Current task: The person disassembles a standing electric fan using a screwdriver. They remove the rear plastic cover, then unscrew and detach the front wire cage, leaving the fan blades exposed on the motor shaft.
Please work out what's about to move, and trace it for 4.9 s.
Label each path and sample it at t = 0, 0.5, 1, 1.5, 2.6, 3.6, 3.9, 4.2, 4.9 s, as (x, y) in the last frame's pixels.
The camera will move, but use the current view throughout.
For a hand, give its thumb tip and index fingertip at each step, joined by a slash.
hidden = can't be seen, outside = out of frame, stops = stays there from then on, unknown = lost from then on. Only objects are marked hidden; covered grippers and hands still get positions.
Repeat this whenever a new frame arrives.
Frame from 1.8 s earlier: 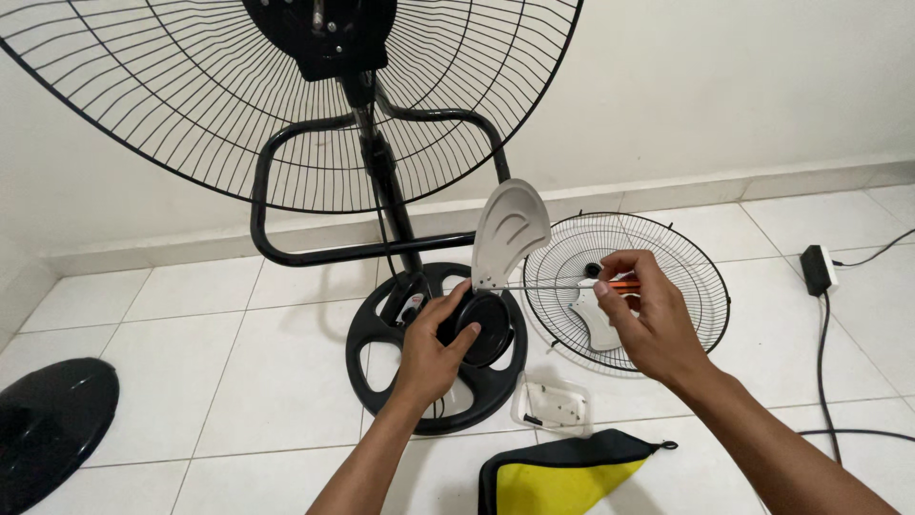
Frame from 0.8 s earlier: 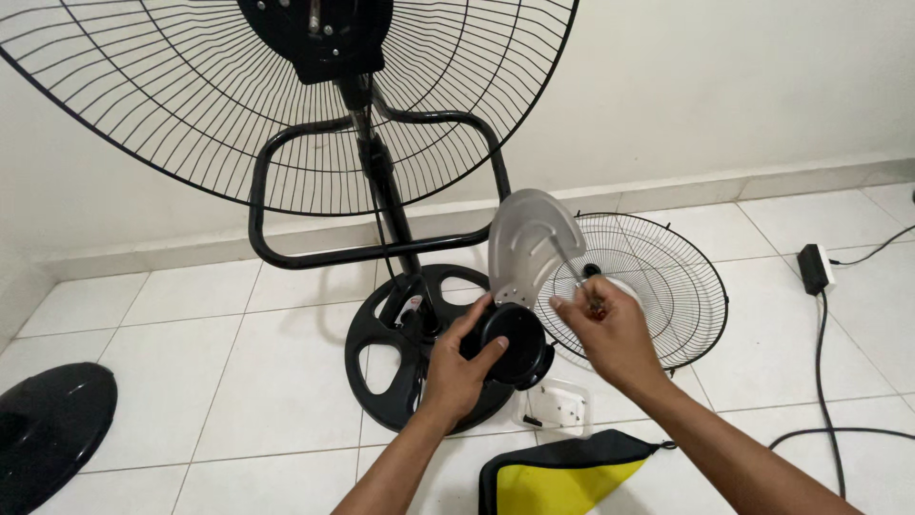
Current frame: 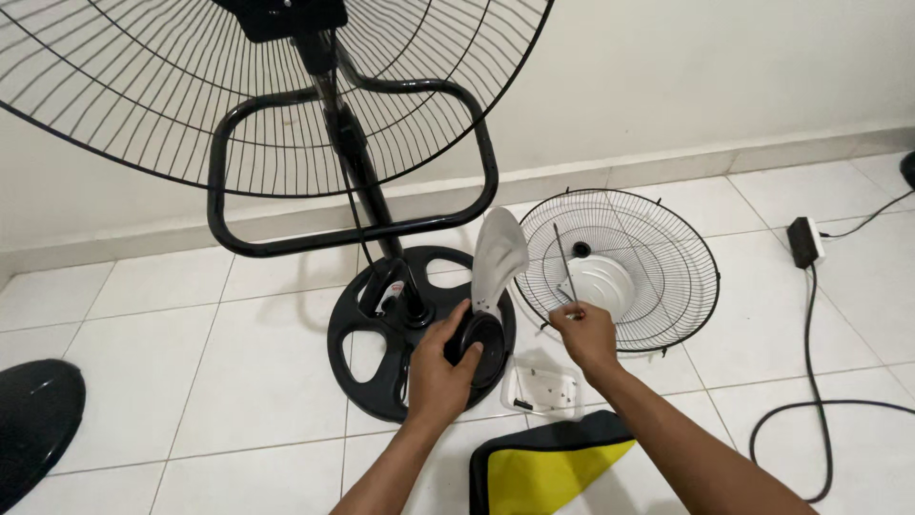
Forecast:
orange-handled screwdriver: (569, 278) (564, 347) (592, 242) (528, 278) (519, 276) (516, 284) (512, 274) stops
silver fan blade: (497, 257) (480, 254) (452, 220) (423, 176) (399, 179) (430, 189) (409, 182) (407, 181) (405, 172)
round black blade hub: (480, 343) (472, 348) (487, 316) (454, 293) (430, 289) (420, 292) (422, 290) (423, 290) (428, 283)
left hand: (477, 347)/(466, 300) (464, 358)/(447, 303) (467, 298)/(461, 279) (441, 296)/(427, 247) (419, 295)/(405, 247) (416, 301)/(403, 247) (415, 296)/(405, 251) (414, 296)/(407, 253) (419, 285)/(409, 240)
right hand: (553, 315)/(556, 319) (549, 370)/(558, 379) (581, 281)/(587, 276) (567, 311)/(576, 295) (556, 296)/(553, 279) (544, 298)/(532, 295) (543, 291)/(534, 285) (540, 287)/(529, 289) (540, 279)/(530, 311)

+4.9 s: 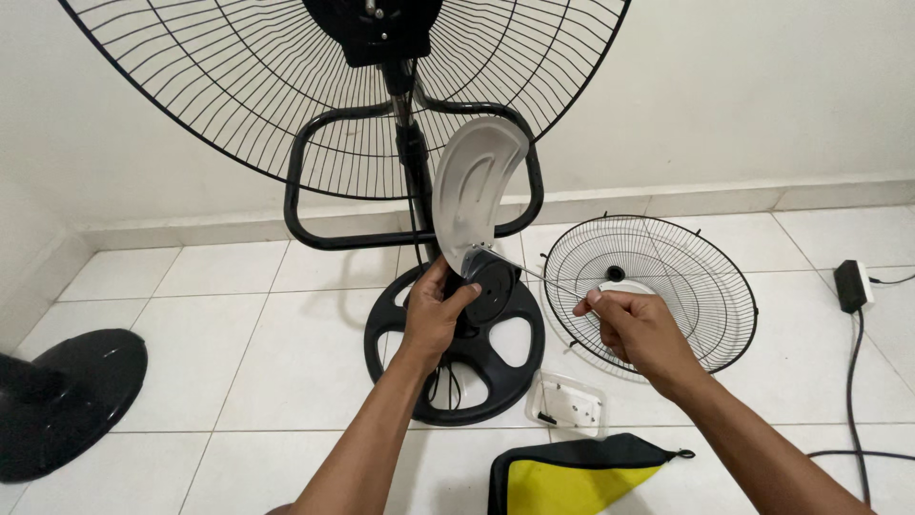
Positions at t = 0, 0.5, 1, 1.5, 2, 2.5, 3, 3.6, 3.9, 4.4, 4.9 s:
orange-handled screwdriver: (565, 289) (569, 292) (563, 293) (577, 286) (583, 283) (583, 286) (589, 283) (590, 284) (585, 287) (587, 291) (587, 272)
silver fan blade: (475, 186) (470, 186) (462, 186) (497, 194) (496, 200) (497, 202) (501, 203) (503, 204) (494, 209) (485, 215) (529, 243)
round black blade hub: (486, 288) (487, 284) (488, 285) (480, 289) (491, 295) (490, 298) (488, 300) (493, 304) (488, 309) (501, 321) (532, 354)
left hand: (478, 288)/(471, 247) (479, 287)/(471, 245) (477, 287)/(468, 247) (480, 293)/(470, 245) (489, 298)/(477, 252) (490, 303)/(480, 257) (485, 306)/(476, 257) (490, 306)/(477, 257) (483, 289)/(478, 263) (478, 281)/(485, 303) (510, 312)/(524, 311)
right hand: (592, 293)/(580, 322) (592, 292)/(579, 319) (587, 294)/(571, 322) (606, 282)/(589, 308) (602, 294)/(603, 277) (606, 304)/(606, 290) (624, 280)/(629, 299) (616, 296)/(616, 284) (610, 294)/(613, 278) (606, 296)/(604, 292) (564, 308)/(595, 318)

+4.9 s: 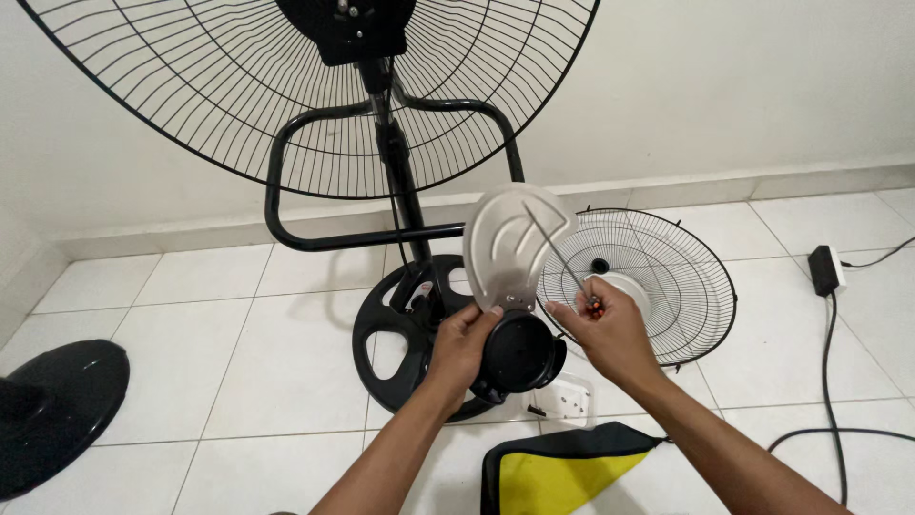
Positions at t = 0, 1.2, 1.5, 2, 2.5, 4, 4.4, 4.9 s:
orange-handled screwdriver: (569, 270) (675, 335) (668, 385) (693, 341) (613, 363) (560, 371) (594, 259) (559, 285)
silver fan blade: (512, 243) (533, 283) (557, 301) (555, 326) (551, 316) (504, 269) (515, 264) (390, 206)
round black blade hub: (518, 352) (532, 370) (539, 377) (544, 398) (545, 389) (504, 346) (510, 356) (442, 315)
left hand: (495, 312)/(509, 311) (529, 339)/(520, 321) (543, 351)/(535, 334) (541, 374)/(531, 366) (540, 367)/(534, 351) (501, 317)/(490, 306) (498, 317)/(503, 313) (407, 278)/(422, 283)
right hand: (548, 306)/(578, 315) (667, 353)/(657, 362) (657, 388)/(642, 388) (681, 341)/(668, 339) (623, 369)/(623, 367) (569, 378)/(567, 368) (612, 286)/(601, 266) (580, 309)/(570, 290)

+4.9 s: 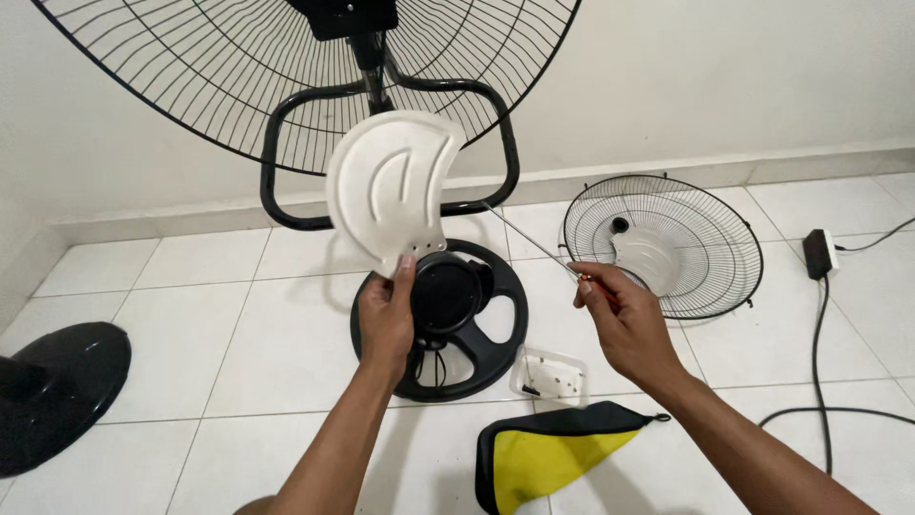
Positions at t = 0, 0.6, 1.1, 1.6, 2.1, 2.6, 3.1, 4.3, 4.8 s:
orange-handled screwdriver: (560, 263) (747, 185) (633, 230) (583, 257) (553, 273) (550, 271) (547, 280) stops
silver fan blade: (389, 186) (350, 185) (382, 192) (401, 205) (404, 214) (409, 214) (406, 216) (412, 216) (402, 217)
round black blade hub: (443, 295) (428, 276) (442, 273) (457, 286) (467, 289) stops
left hand: (408, 258)/(423, 264) (391, 256)/(396, 251) (419, 260)/(416, 256) (438, 271)/(434, 266) (445, 264)/(442, 257) stops
right hand: (582, 287)/(571, 269) (756, 212)/(755, 203) (653, 248)/(644, 240) (616, 260)/(602, 264) (587, 275)/(574, 276) (582, 278)/(572, 274) (570, 293)/(563, 284) stops

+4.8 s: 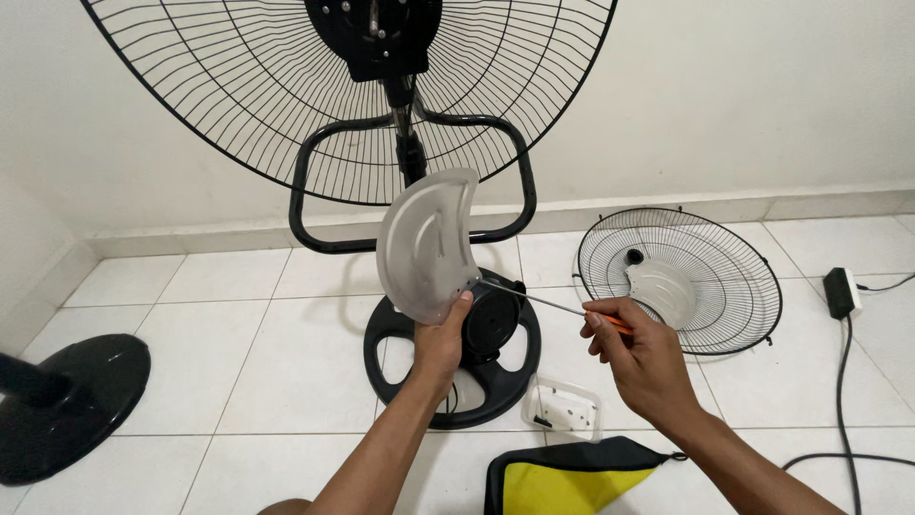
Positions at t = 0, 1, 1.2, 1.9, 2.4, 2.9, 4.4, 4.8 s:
orange-handled screwdriver: (565, 309) (568, 318) (574, 313) (583, 312) (587, 328) (592, 328) (556, 314) (545, 325)
silver fan blade: (426, 245) (436, 247) (444, 254) (462, 262) (470, 288) (478, 292) (512, 295) (519, 297)
round black blade hub: (488, 318) (485, 320) (489, 326) (500, 337) (521, 377) (524, 383) (542, 398) (540, 396)
left hand: (467, 293)/(462, 286) (470, 302)/(464, 291) (474, 309)/(467, 298) (487, 317)/(476, 305) (495, 329)/(503, 331) (501, 334)/(508, 339) (527, 343)/(527, 343) (532, 349)/(529, 372)
right hand: (590, 321)/(583, 314) (594, 330)/(596, 319) (594, 322)/(606, 312) (608, 325)/(613, 315) (604, 324)/(619, 308) (607, 322)/(613, 310) (551, 351)/(556, 364) (553, 356)/(555, 364)

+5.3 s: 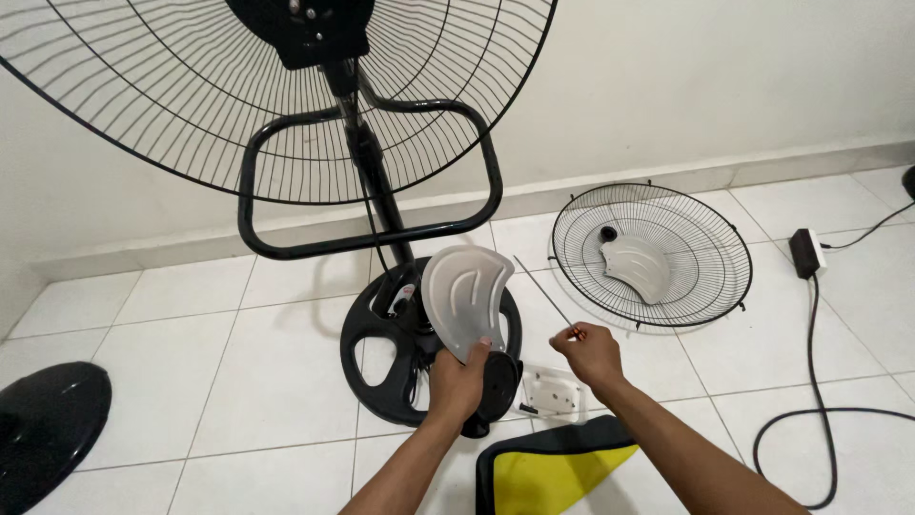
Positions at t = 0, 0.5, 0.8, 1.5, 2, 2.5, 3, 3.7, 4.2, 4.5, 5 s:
orange-handled screwdriver: (558, 309) (569, 357) (569, 336) (584, 312) (596, 294) hidden hidden (571, 241) (480, 261) (512, 207) (449, 240)
silver fan blade: (465, 296) (495, 332) (512, 342) (648, 309) (641, 279) stops
round black blade hub: (493, 388) (485, 401) (499, 403) (514, 364) (534, 345) (601, 323) (621, 307) stops
left hand: (486, 342)/(485, 359) (488, 348)/(482, 358) (502, 348)/(492, 361) (491, 326)/(500, 326) (500, 307)/(516, 311) (523, 315)/(525, 319) (513, 324)/(516, 329) (473, 304)/(482, 329) (349, 340)/(363, 357) (262, 287)/(247, 291) (311, 297)/(282, 253)
right hand: (552, 344)/(559, 347) (561, 374)/(565, 380) (554, 335)/(545, 351) (646, 328)/(645, 337) (568, 312)/(578, 323) (636, 325)/(640, 328) (633, 333)/(630, 337) (552, 262)/(557, 290) (491, 284)/(496, 293) (498, 240)/(517, 271) (461, 258)/(456, 229)

